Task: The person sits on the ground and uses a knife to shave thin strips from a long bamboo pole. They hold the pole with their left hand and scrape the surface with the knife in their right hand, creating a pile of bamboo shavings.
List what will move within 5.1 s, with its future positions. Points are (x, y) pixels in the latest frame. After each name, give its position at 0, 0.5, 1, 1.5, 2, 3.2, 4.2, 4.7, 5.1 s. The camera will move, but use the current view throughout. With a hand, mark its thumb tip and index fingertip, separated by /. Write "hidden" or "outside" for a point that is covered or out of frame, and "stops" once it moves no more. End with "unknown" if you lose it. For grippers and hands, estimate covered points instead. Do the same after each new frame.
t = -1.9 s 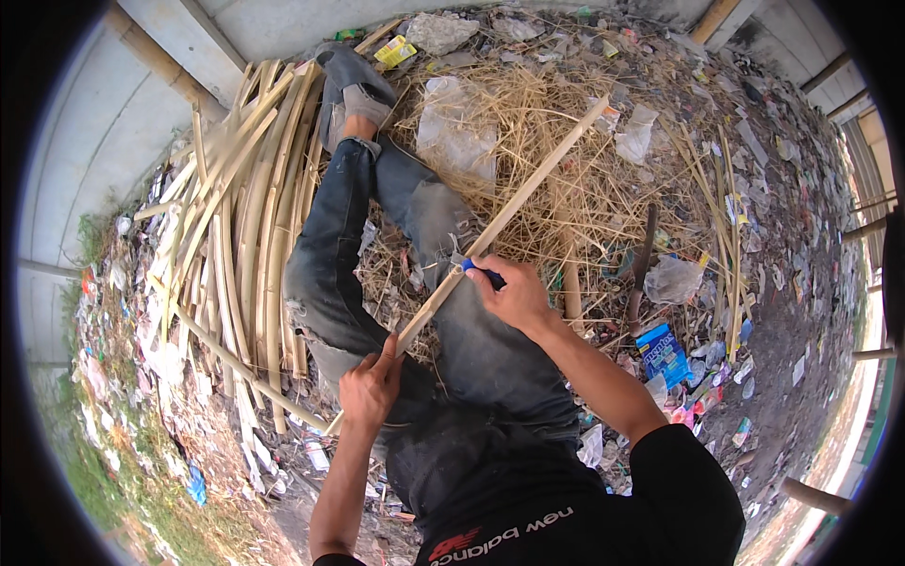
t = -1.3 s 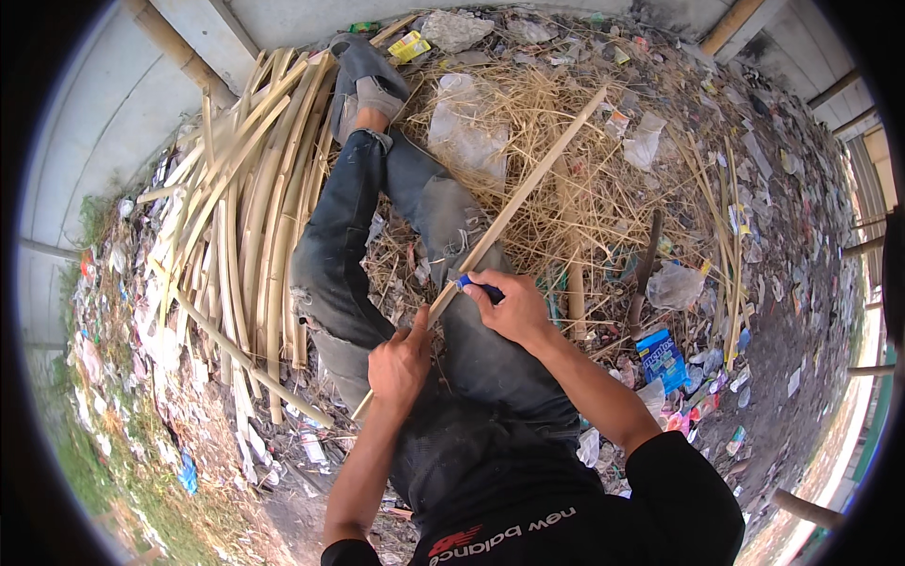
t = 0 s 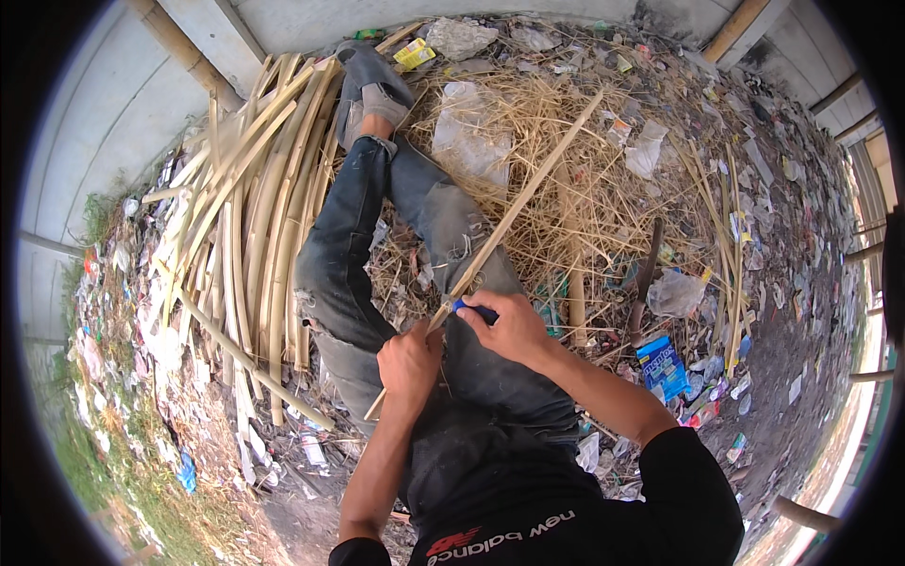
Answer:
long flat bamboo strip: (484, 255) (475, 257) (483, 268) (481, 261) (480, 264) (480, 262) (470, 276) (453, 298) (438, 311)
blue-handled knife: (471, 308) (501, 249) (540, 233) (527, 230) (495, 261) (480, 291) (533, 228) (551, 206) (568, 189)
left hand: (435, 332)/(425, 330) (448, 334)/(425, 309) (432, 360)/(421, 337) (429, 348)/(428, 341) (431, 345)/(434, 349) (431, 341)/(429, 364) (416, 355)/(405, 386) (375, 395)/(371, 382) (347, 418)/(342, 405)
right hand: (465, 310)/(471, 301) (489, 248)/(501, 245) (534, 229)/(542, 240) (518, 232)/(526, 238) (490, 262)/(497, 260) (465, 296)/(484, 296) (528, 229)/(537, 236) (545, 204)/(548, 212) (560, 187)/(565, 196)

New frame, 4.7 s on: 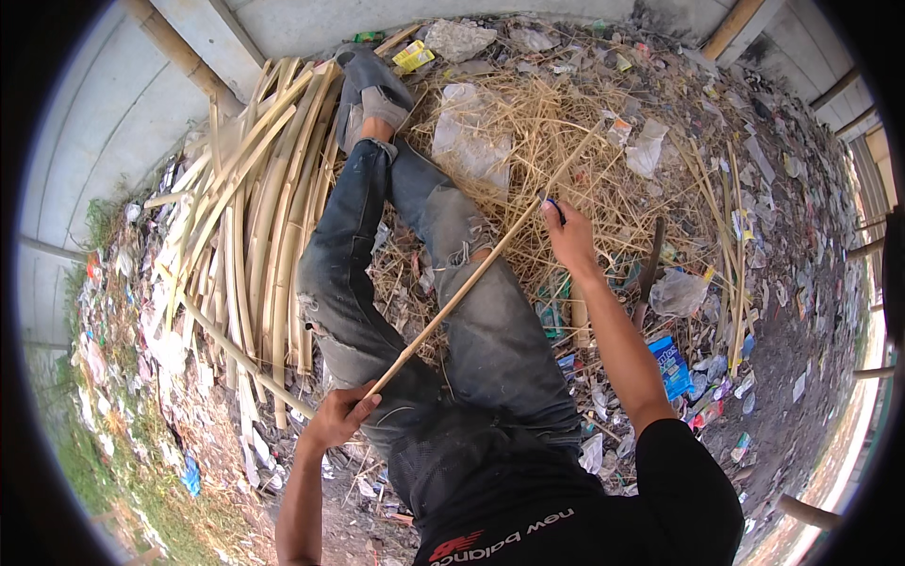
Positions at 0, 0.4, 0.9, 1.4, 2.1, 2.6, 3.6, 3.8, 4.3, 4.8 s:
long flat bamboo strip: (455, 300) (440, 313) (443, 316) (449, 301) (453, 301) (474, 284) (488, 199) (454, 124) (408, 332) (460, 326)
blue-handled knife: (553, 207) (569, 190) (555, 217) (520, 236) (564, 195) (537, 224) (505, 274) (487, 276) (526, 290) (564, 242)
left hand: (378, 397)/(374, 385) (350, 420)/(346, 408) (349, 419)/(346, 410) (369, 404)/(364, 392) (376, 400)/(365, 383) (410, 376)/(400, 362) (432, 318)/(440, 301) (458, 291)/(436, 247) (414, 336)/(388, 294) (459, 331)/(455, 316)
right hand: (546, 205)/(550, 213) (561, 188)/(567, 196) (548, 218)/(552, 228) (513, 236)/(522, 246) (558, 189)/(564, 204) (532, 222)/(539, 235) (475, 293)/(485, 285) (451, 275)/(458, 256) (535, 288)/(503, 272) (543, 251)/(545, 228)

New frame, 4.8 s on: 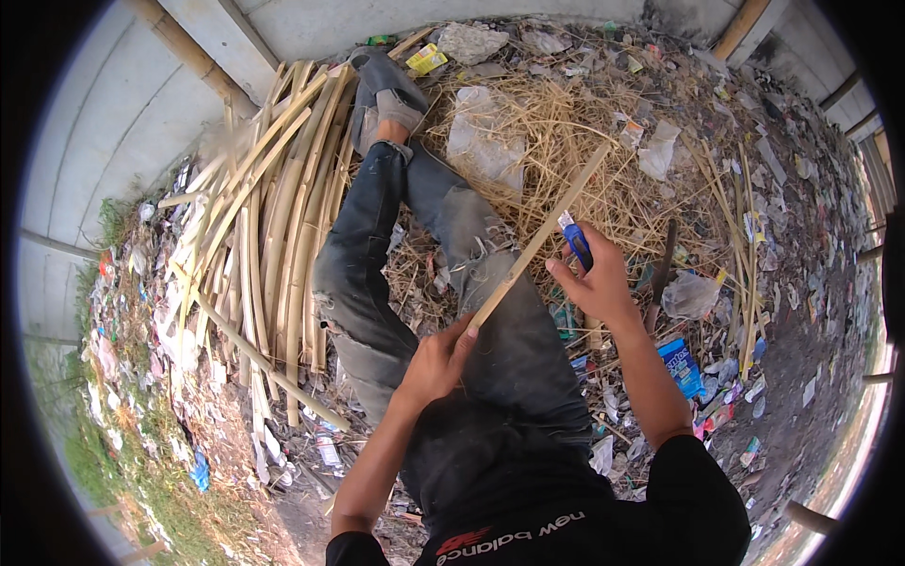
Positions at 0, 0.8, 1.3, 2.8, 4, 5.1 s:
long flat bamboo strip: (474, 325) (468, 327) (466, 328) (465, 330) (442, 352) (447, 347)
blue-handled knife: (577, 243) (511, 292) (552, 243) (551, 241) (560, 262) (532, 288)
left hand: (473, 330)/(469, 316) (471, 322)/(466, 330) (471, 324)/(465, 332) (466, 330)/(459, 342) (435, 347)/(441, 373) (444, 348)/(439, 358)
right hand: (557, 252)/(558, 230) (503, 302)/(527, 306) (540, 246)/(560, 266) (536, 248)/(555, 265) (550, 261)/(563, 277) (526, 294)/(545, 300)

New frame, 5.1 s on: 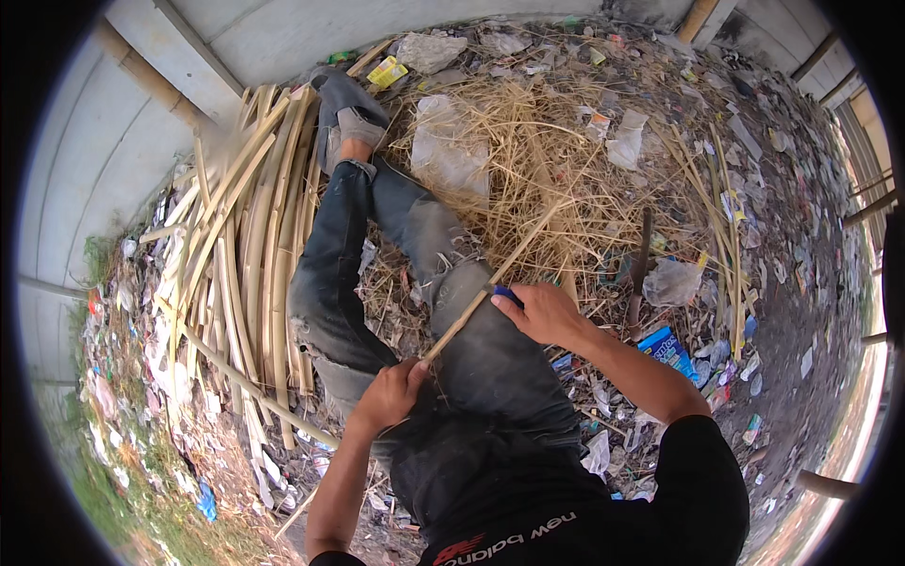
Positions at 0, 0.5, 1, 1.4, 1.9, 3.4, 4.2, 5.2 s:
long flat bamboo strip: (426, 361) (409, 373) (410, 373) (427, 366) (430, 365) (409, 379) (417, 371) (409, 394)
blue-handled knife: (505, 294) (531, 261) (531, 251) (524, 266) (531, 255) (557, 242) (486, 296) (500, 318)
left hand: (421, 362)/(420, 372) (403, 368)/(410, 393) (404, 371)/(405, 389) (427, 372)/(418, 375) (442, 355)/(427, 360) (408, 377)/(403, 392) (422, 337)/(429, 380) (405, 375)/(409, 420)
right hand: (498, 301)/(519, 305) (524, 262)/(536, 275) (521, 252)/(535, 267) (513, 272)/(533, 288) (522, 254)/(540, 273) (549, 240)/(563, 266) (476, 300)/(500, 312) (494, 323)/(525, 336)

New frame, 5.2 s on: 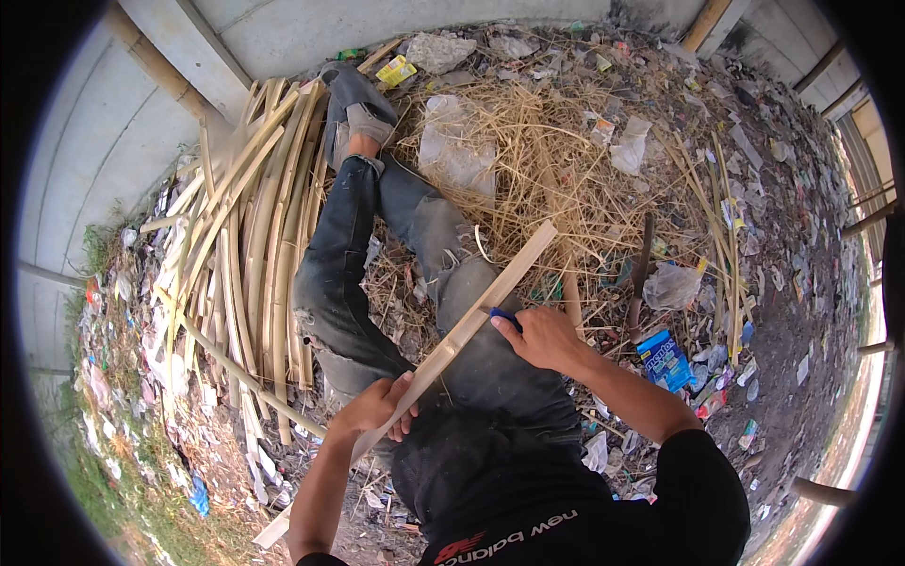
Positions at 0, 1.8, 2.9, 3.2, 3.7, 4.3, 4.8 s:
long flat bamboo strip: (412, 389) (389, 424) (413, 398) (410, 400) (405, 402) (406, 396) (404, 393)
blue-handled knife: (503, 316) (620, 211) (525, 291) (571, 244) (613, 229) (584, 219) (574, 219)
left hand: (408, 370)/(410, 416) (369, 424)/(375, 462) (408, 401)/(402, 413) (403, 405)/(393, 417) (394, 411)/(388, 418) (394, 403)/(389, 421) (390, 400)/(388, 425)
right hand: (498, 320)/(528, 334) (613, 213)/(628, 244) (519, 292)/(548, 314) (551, 251)/(570, 281) (599, 224)/(610, 258) (556, 221)/(571, 249) (549, 225)/(558, 228)

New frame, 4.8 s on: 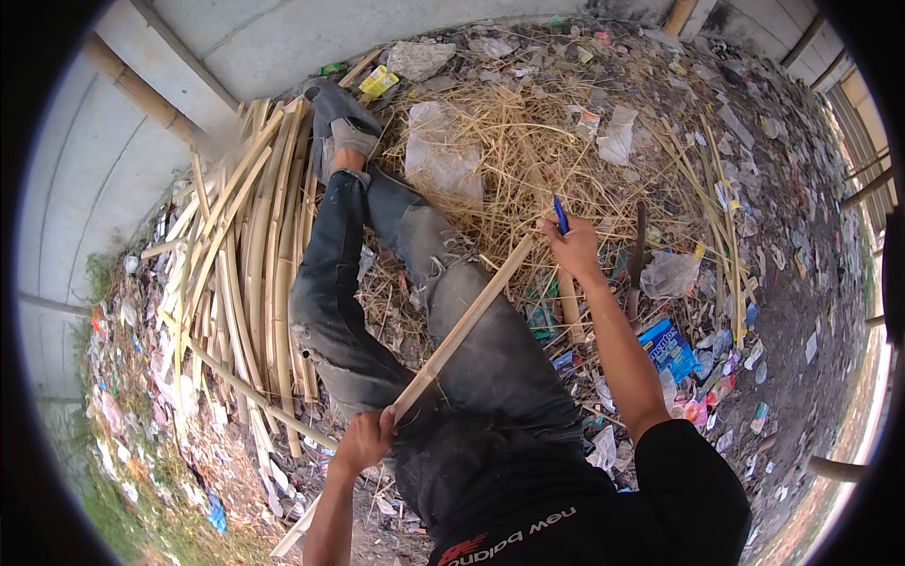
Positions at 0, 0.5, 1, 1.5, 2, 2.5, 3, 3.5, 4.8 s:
long flat bamboo strip: (404, 400) (404, 399) (402, 398) (406, 397) (419, 388) (435, 367) (439, 362) (439, 363) (443, 350)
blue-handled knife: (560, 215) (576, 221) (520, 267) (535, 243) (506, 289) (492, 311) (509, 282) (493, 311) (517, 272)
left hand: (391, 408)/(391, 432) (389, 404)/(389, 436) (390, 401)/(388, 431) (394, 401)/(392, 425) (415, 388)/(407, 406) (446, 358)/(428, 372) (446, 350)/(435, 374) (449, 351)/(431, 366) (458, 346)/(439, 332)
right hand: (535, 223)/(545, 225) (551, 224)/(557, 231) (515, 270)/(536, 284) (534, 252)/(537, 264) (501, 279)/(512, 291) (490, 301)/(506, 309) (499, 284)/(515, 302) (486, 310)/(504, 319) (515, 273)/(521, 290)

